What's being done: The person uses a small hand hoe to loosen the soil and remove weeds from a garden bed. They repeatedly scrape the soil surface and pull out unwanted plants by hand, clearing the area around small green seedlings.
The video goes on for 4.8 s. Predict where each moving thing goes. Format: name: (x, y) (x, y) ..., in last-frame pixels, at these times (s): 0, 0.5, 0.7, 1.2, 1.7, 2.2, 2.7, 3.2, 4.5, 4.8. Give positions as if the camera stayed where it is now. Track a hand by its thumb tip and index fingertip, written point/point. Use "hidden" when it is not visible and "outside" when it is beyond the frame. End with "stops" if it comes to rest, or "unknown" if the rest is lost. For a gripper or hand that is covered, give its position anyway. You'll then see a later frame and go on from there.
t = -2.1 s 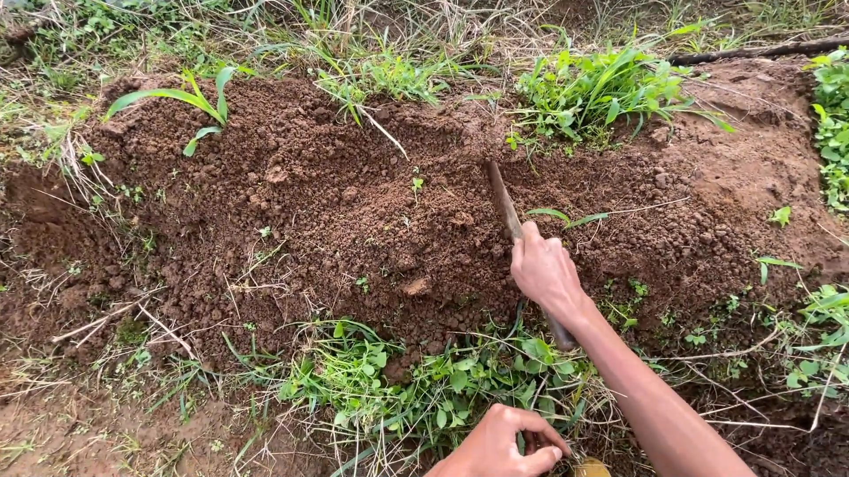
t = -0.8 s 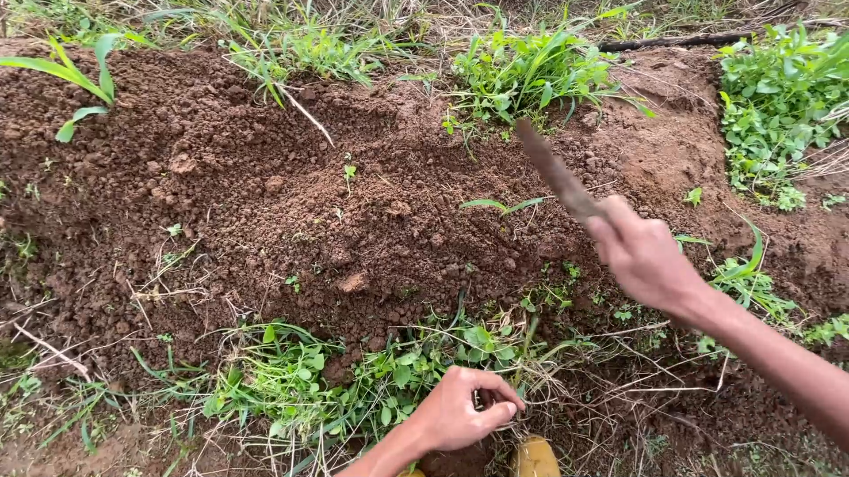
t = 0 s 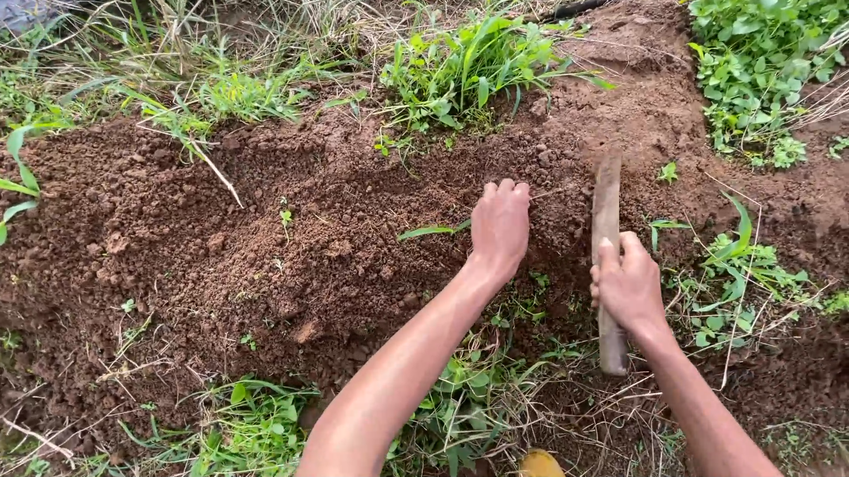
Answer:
wooden-handled weeding blade: (608, 262) (571, 270) (554, 270) (548, 275) (583, 269) (595, 226) (568, 259) (565, 291) (618, 208) (574, 199)
thin dry twig: (547, 193) (556, 427) hidden hidden hidden hidden hidden hidden hidden hidden
left hand: (513, 211)/(520, 211) (496, 396)/(516, 414) (507, 439)/(510, 450) (510, 435)/(518, 441) (523, 445)/(524, 445) (523, 455)/(524, 452) (526, 453)/(529, 453) (541, 453)/(540, 444) (528, 422)/(527, 414) (540, 447)/(537, 442)
right hand: (603, 246)/(595, 247) (562, 257)/(561, 271) (544, 254)/(544, 268) (538, 265)/(535, 271) (570, 255)/(569, 268) (586, 216)/(584, 228) (560, 248)/(558, 257) (557, 276)/(557, 286) (584, 204)/(606, 210) (549, 196)/(566, 206)

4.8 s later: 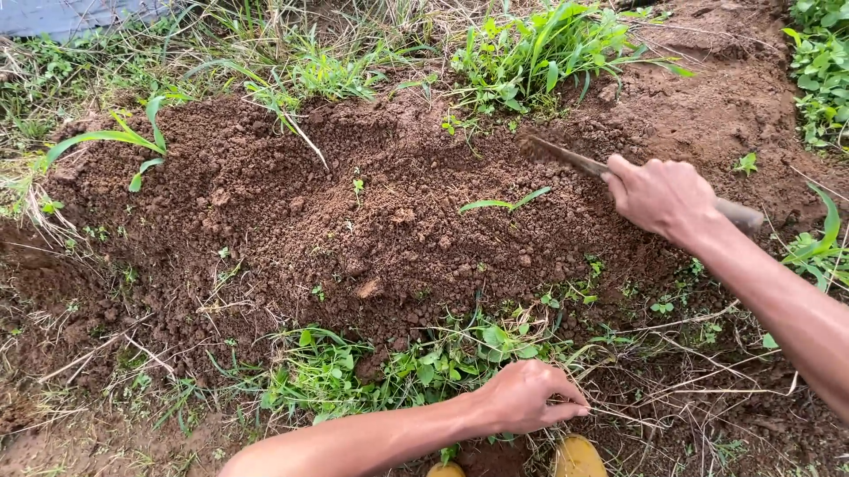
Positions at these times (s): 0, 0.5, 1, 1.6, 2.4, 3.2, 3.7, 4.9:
wooden-handled weeding blade: (642, 179) (642, 297) (611, 317) (582, 328) (643, 373) outside outside outside
left hand: (584, 410)/(581, 408) (520, 292)/(521, 293) (517, 290)/(514, 293) (497, 283)/(498, 283) (498, 371)/(493, 385) (592, 366)/(602, 360) (709, 420)/(702, 411) outside
right hand: (615, 175)/(632, 186) (634, 280)/(632, 290) (598, 310)/(595, 317) (570, 319)/(563, 316) (623, 381)/(635, 380) outside outside outside

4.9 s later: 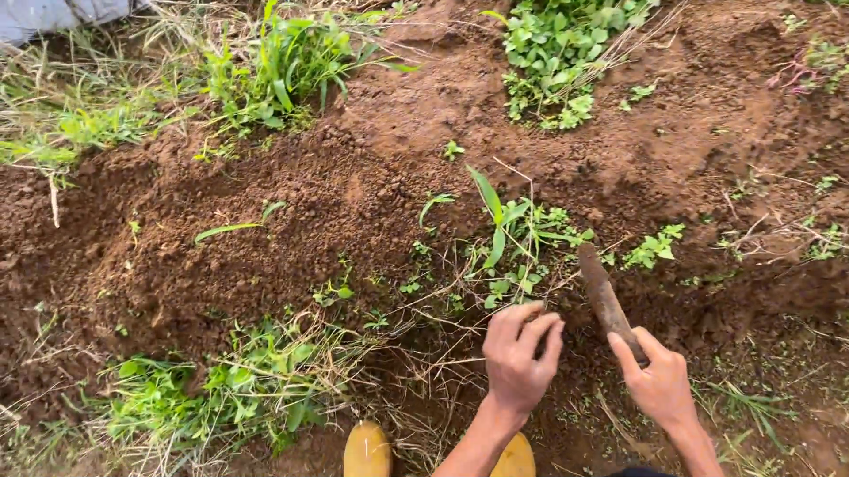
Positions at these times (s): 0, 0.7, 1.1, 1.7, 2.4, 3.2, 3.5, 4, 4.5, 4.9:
wooden-handled weeding blade: (631, 347) (640, 369) (578, 339) (530, 382) (502, 344) (505, 319) (493, 327) (521, 349) (510, 357) (510, 357)
small narrow-leaved grass weed: (434, 204) (434, 204) (434, 204) (434, 204) (434, 204) (434, 204) (434, 204) (434, 204) (435, 193) (425, 231)
left hand: (560, 323)/(551, 315) (512, 299)/(492, 277) (505, 318)/(497, 300) (440, 346)/(438, 343) (423, 274)/(417, 258) (468, 264)/(461, 252) (474, 259)/(471, 251) (440, 242)/(426, 231) (432, 198)/(425, 186) (420, 196)/(421, 191)
right hand: (616, 343)/(612, 347) (624, 363)/(624, 372) (566, 336)/(571, 344) (523, 377)/(522, 377) (499, 342)/(501, 345) (496, 315)/(502, 324) (484, 329)/(488, 337) (514, 354)/(516, 360) (499, 359)/(502, 357) (500, 357)/(501, 362)

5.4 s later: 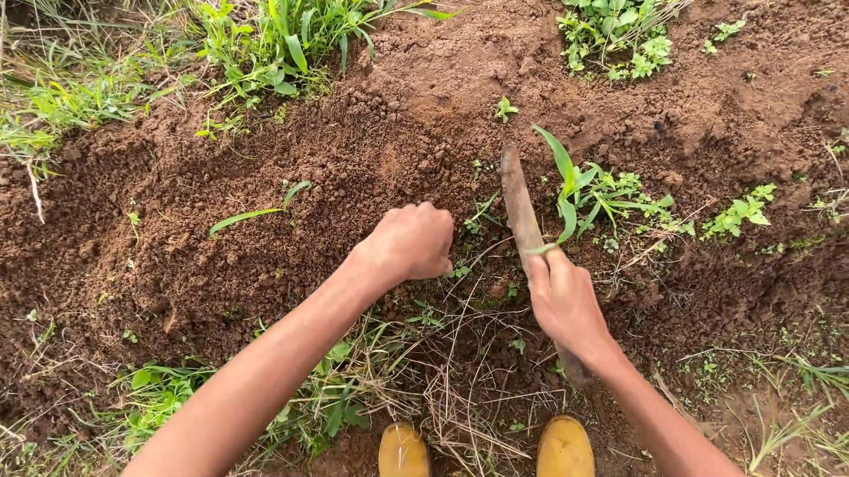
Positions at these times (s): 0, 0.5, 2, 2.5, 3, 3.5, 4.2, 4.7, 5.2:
wooden-handled weeding blade: (540, 268) (516, 239) (530, 314) (557, 310) (524, 335) (544, 289) (489, 282) (478, 265) (455, 271)
left hand: (445, 264)/(440, 264) (419, 170)/(428, 161) (461, 262)/(458, 239) (429, 239)/(427, 230) (432, 266)/(452, 253) (416, 301)/(435, 288) (369, 322)/(368, 309) (367, 283)/(366, 294) (357, 340)/(363, 352)
right hand: (536, 264)/(529, 273) (512, 235)/(517, 250) (515, 312)/(516, 319) (549, 312)/(550, 317) (515, 338)/(518, 340) (530, 296)/(541, 306) (465, 289)/(489, 285) (449, 269)/(477, 274) (428, 276)/(456, 274)

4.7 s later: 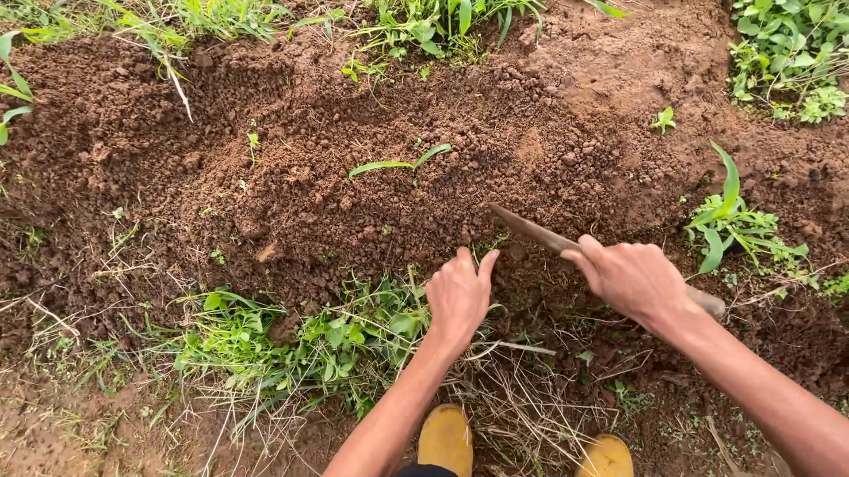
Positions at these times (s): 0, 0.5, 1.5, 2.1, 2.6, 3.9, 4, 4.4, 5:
wooden-handled weeding blade: (605, 262) (574, 263) (577, 263) (545, 286) (480, 258) (372, 280) (399, 274) (416, 265) (449, 276)
left hand: (489, 255)/(477, 267) (463, 309)/(463, 322) (461, 270)/(447, 261) (443, 339)/(438, 331) (389, 335)/(388, 318) (276, 365)/(275, 352) (284, 358)/(284, 344) (324, 314)/(331, 300) (353, 310)/(357, 296)
right hand: (574, 260)/(598, 271) (546, 262)/(571, 267) (545, 269)/(573, 266) (514, 292)/(538, 287) (453, 266)/(475, 262) (357, 285)/(368, 286) (379, 282)/(392, 284) (391, 278)/(417, 272) (419, 285)/(444, 279)

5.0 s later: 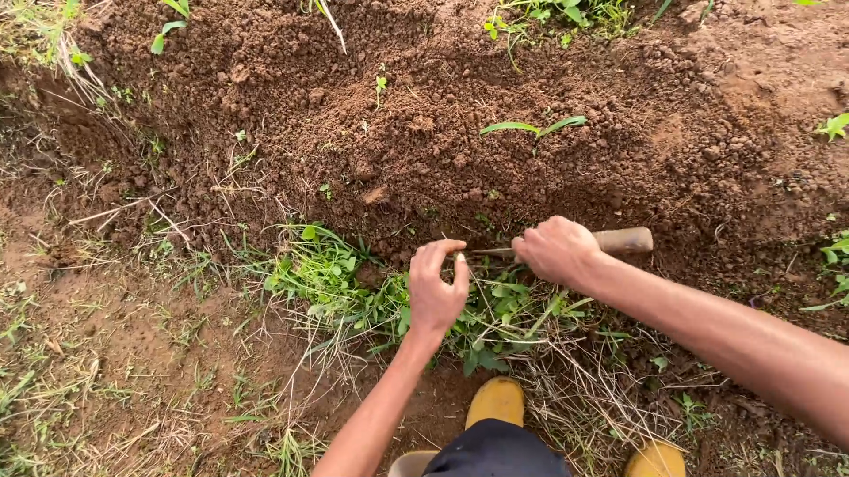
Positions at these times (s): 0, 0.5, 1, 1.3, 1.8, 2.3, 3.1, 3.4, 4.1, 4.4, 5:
wooden-handled weeding blade: (550, 248) (564, 213) (728, 285) outside outside outside outside outside outside outside outside
left hand: (460, 259)/(465, 247) (521, 312)/(519, 311) (540, 299)/(542, 295) (598, 310)/(583, 295) outside outside outside outside outside outside outside
right hand: (519, 251)/(543, 251) (537, 225)/(563, 224) (674, 285)/(708, 288) (845, 416)/outside outside outside outside outside outside outside outside

